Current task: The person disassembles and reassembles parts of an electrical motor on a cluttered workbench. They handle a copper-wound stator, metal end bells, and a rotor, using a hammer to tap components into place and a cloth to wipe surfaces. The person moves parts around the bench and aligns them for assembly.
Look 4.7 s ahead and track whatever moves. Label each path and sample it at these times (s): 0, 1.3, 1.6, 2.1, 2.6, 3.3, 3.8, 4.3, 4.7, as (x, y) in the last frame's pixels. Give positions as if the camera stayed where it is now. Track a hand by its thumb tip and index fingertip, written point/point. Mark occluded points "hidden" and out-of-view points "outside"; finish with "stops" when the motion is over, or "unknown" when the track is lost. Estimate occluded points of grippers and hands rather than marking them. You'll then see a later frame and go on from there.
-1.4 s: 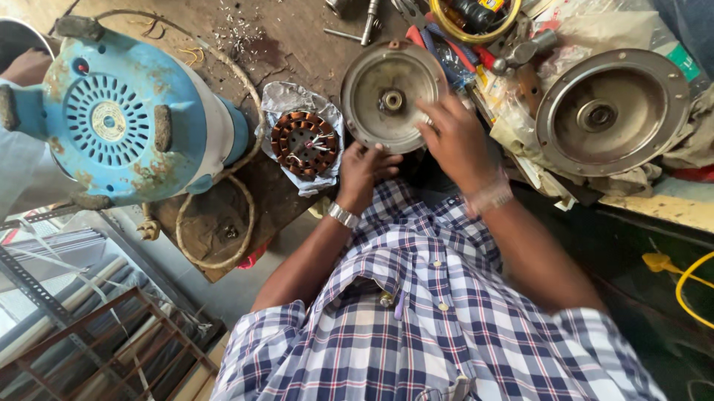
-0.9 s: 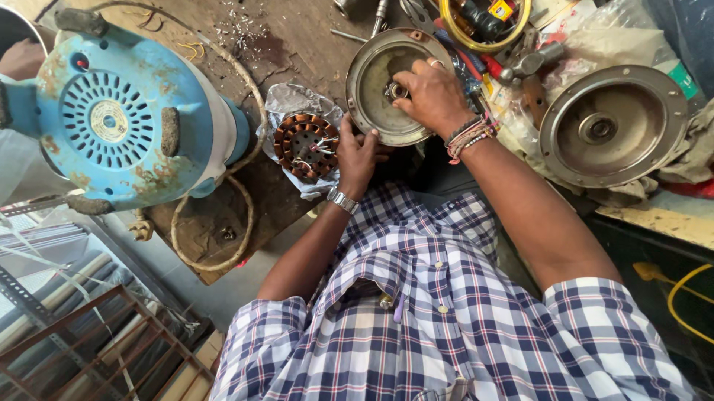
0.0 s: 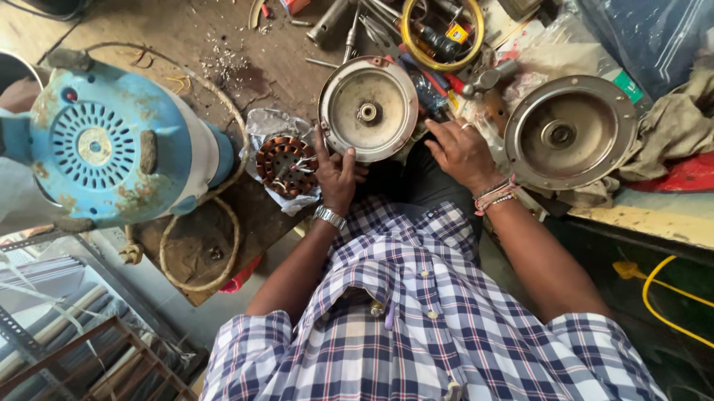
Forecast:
silver metal end bell with bearing: (368, 109) (395, 105) (396, 106) (375, 109) (332, 88) stops
steel shaft stand with round flanged ends: hidden hidden hidden hidden hidden hidden hidden (457, 225) (413, 194)
left hand: (351, 150)/(314, 125) (386, 138)/(365, 106) (393, 142)/(366, 105) (363, 135)/(351, 119) (391, 140)/(374, 115) (403, 156)/(393, 141) (407, 166)/(392, 153) (450, 197)/(456, 203) (449, 205)/(442, 188)
right hand: (428, 143)/(429, 117) (449, 120)/(456, 85) (450, 120)/(456, 85) (451, 118)/(457, 89) (440, 198)/(439, 188) (397, 153)/(399, 153) (402, 154)/(401, 158) (509, 261)/(502, 258) (437, 198)/(429, 189)

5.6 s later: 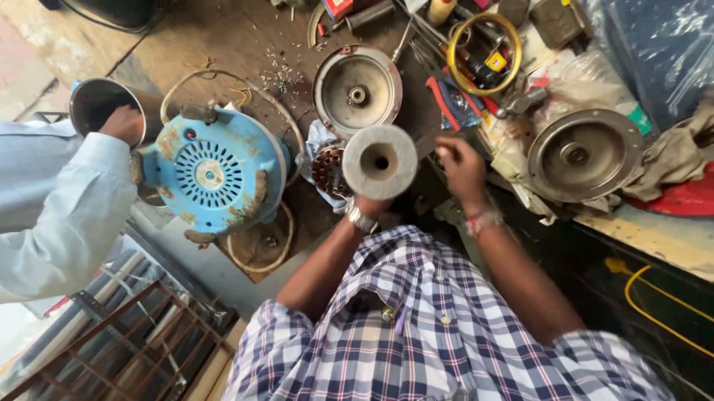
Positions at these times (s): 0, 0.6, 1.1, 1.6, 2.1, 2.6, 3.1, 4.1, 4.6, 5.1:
cream-painted metal end bell: (583, 155) (594, 192) (641, 176) (438, 143) (454, 126) stops
steel shaft stand with round flanged ends: (379, 163) (445, 154) (450, 145) hidden hidden hidden hidden hidden hidden hidden
ball-peen hammer with wooden handle: (522, 115) (522, 115) (522, 115) (522, 115) (522, 115) (522, 115) (522, 115) (530, 131) (529, 131) (535, 114)
left hand: (415, 168)/(408, 147) (463, 169)/(457, 136) (457, 168)/(450, 142) (409, 157)/(414, 143) (366, 111)/(359, 98) (434, 50)/(437, 42) unknown
right hand: (440, 148)/(440, 138) (551, 235)/(569, 215) (681, 215)/(688, 201) (508, 171)/(496, 157) (529, 187)/(527, 174) (499, 226)/(497, 219) (543, 179)/(554, 162) (535, 163)/(555, 149) (539, 152)/(554, 137) (539, 143)/(557, 130)

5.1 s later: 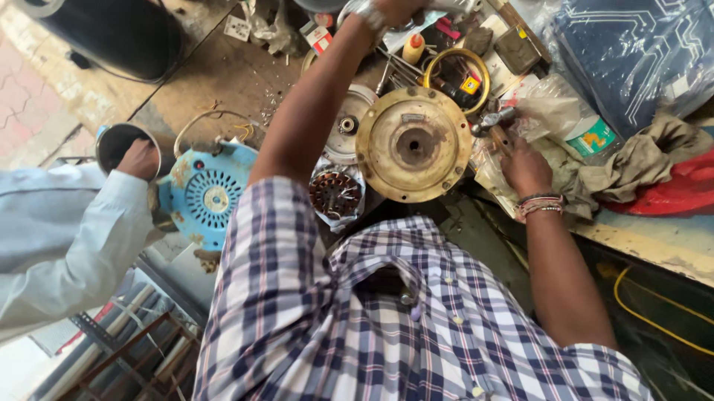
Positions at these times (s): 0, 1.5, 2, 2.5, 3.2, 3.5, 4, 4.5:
ball-peen hammer with wooden handle: (499, 134) (492, 184) (456, 167) (510, 148) (472, 150) (585, 131) (519, 160) (529, 175)
steel punch rod: hidden (418, 153) (409, 150) (411, 143) (398, 143) (359, 118) (401, 166) (328, 170)
left hand: (426, 0)/(423, 13) (419, 165)/(422, 151) (422, 164)/(423, 144) (419, 163)/(418, 142) (418, 158)/(415, 144) (392, 134)/(387, 125) (402, 173)/(405, 154) (333, 172)/(325, 163)
right hand: (501, 160)/(515, 146) (484, 231)/(506, 180) (478, 224)/(486, 168) (497, 220)/(524, 169) (500, 221)/(509, 162) (566, 208)/(624, 163) (528, 195)/(534, 168) (453, 209)/(457, 188)

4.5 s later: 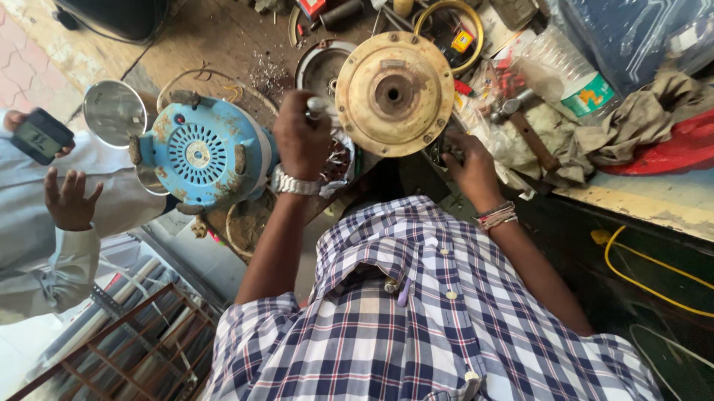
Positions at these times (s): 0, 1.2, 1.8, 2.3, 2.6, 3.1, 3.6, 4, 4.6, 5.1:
cream-painted metal end bell: (394, 94) (394, 94) (394, 94) (394, 94) (426, 97) (428, 130) (491, 97) (469, 99) (498, 92) (467, 112)
steel shaft stand with round flanged ends: hidden hidden hidden hidden hidden (371, 125) (385, 84) (377, 46) (386, 38) (378, 80)
steel punch rod: (318, 108) (312, 155) (311, 121) (328, 120) (355, 134) (352, 142) (374, 109) (369, 62) (377, 56) (343, 124)
left hand: (323, 111)/(315, 100) (331, 149)/(333, 149) (323, 112)/(335, 116) (340, 116)/(349, 113) (376, 131)/(373, 125) (383, 149)/(354, 125) (395, 100)/(380, 89) (388, 55)/(371, 46) (394, 51)/(370, 36) (360, 129)/(355, 122)
right hand: (448, 158)/(452, 136) (448, 312)/(454, 309) (442, 243)/(446, 241) (471, 174)/(474, 171) (476, 133)/(471, 118) (492, 120)/(466, 109) (530, 124)/(516, 116) (500, 130)/(485, 123) (485, 138)/(449, 117) (463, 152)/(441, 140)

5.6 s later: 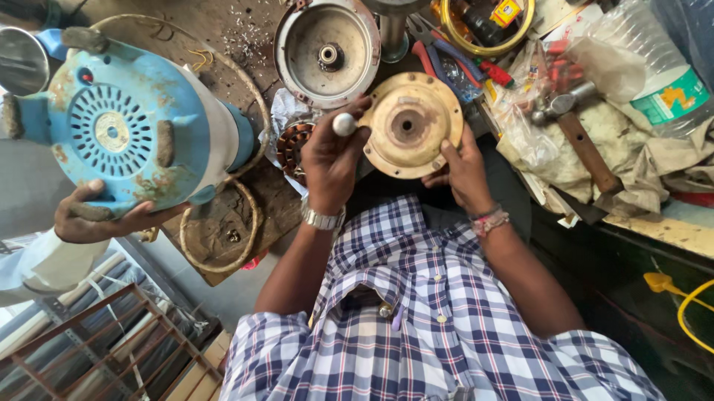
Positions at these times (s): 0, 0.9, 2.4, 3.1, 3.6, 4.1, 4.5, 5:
cream-painted metal end bell: (409, 125) (417, 108) (417, 108) (417, 108) (417, 108) (409, 110) (422, 107) (415, 107)
ball-peen hammer with wooden handle: (577, 134) (577, 134) (491, 122) (444, 122) (610, 112) (620, 137) stops
steel punch rod: (345, 125) (404, 84) (420, 98) (397, 115) (369, 71) (358, 162) (374, 161) (366, 155)
small clear plastic bag: (515, 117) (515, 117) (515, 117) (515, 117) (515, 117) (515, 117) (515, 117) (584, 52)
left hand: (366, 131)/(358, 106) (417, 99)/(418, 76) (419, 116)/(425, 89) (415, 118)/(420, 99) (387, 87)/(382, 82) (375, 161)/(371, 163) (394, 154)/(394, 166) (391, 148)/(377, 154)
right hand: (442, 140)/(445, 120) (467, 133)/(489, 118) (470, 157)/(502, 101) (438, 158)/(452, 104) (585, 154)/(603, 117) (423, 153)/(411, 128) (457, 140)/(449, 115) (586, 59)/(592, 44)

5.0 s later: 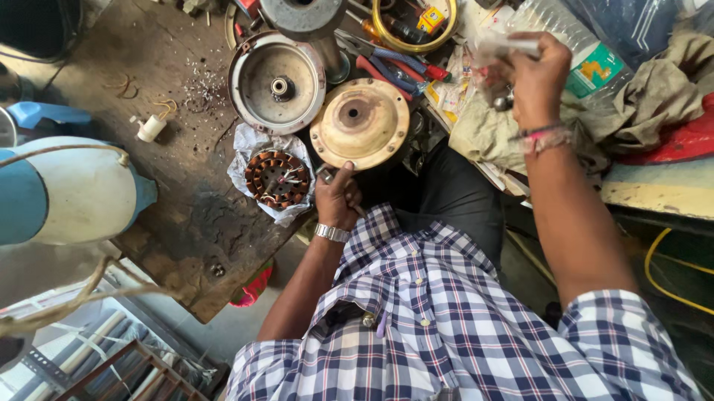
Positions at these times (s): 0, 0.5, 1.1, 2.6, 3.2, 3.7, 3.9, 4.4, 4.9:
silver metal end bell with bearing: (278, 84) (278, 84) (278, 84) (278, 84) (278, 84) (278, 84) (278, 84) (271, 88) (214, 54)
cream-painted metal end bell: (359, 123) (364, 111) outside (326, 8) (326, 8) (326, 8) (326, 8) (380, 12) (372, 136)
steel punch rod: (327, 175) (350, 154) (352, 132) hidden (361, 141) (484, 48) (474, 8) (481, 26) (488, 43)
small clear plastic bag: (496, 47) (431, 39) stops
left hand: (348, 164)/(337, 172) (375, 150)/(365, 141) (363, 140)/(340, 116) (270, 77)/(266, 66) (398, 179)/(410, 172) (248, 121)/(232, 99) (245, 121)/(221, 110) (237, 103)/(236, 102) (172, 82)/(173, 78)
right hand: (506, 52)/(509, 37) (409, 124)/(394, 90) outside (414, 196)/(406, 186) (422, 165)/(409, 157) (479, 67)/(488, 39) (464, 31)/(467, 3) (453, 19)/outside (401, 148)/(400, 134)

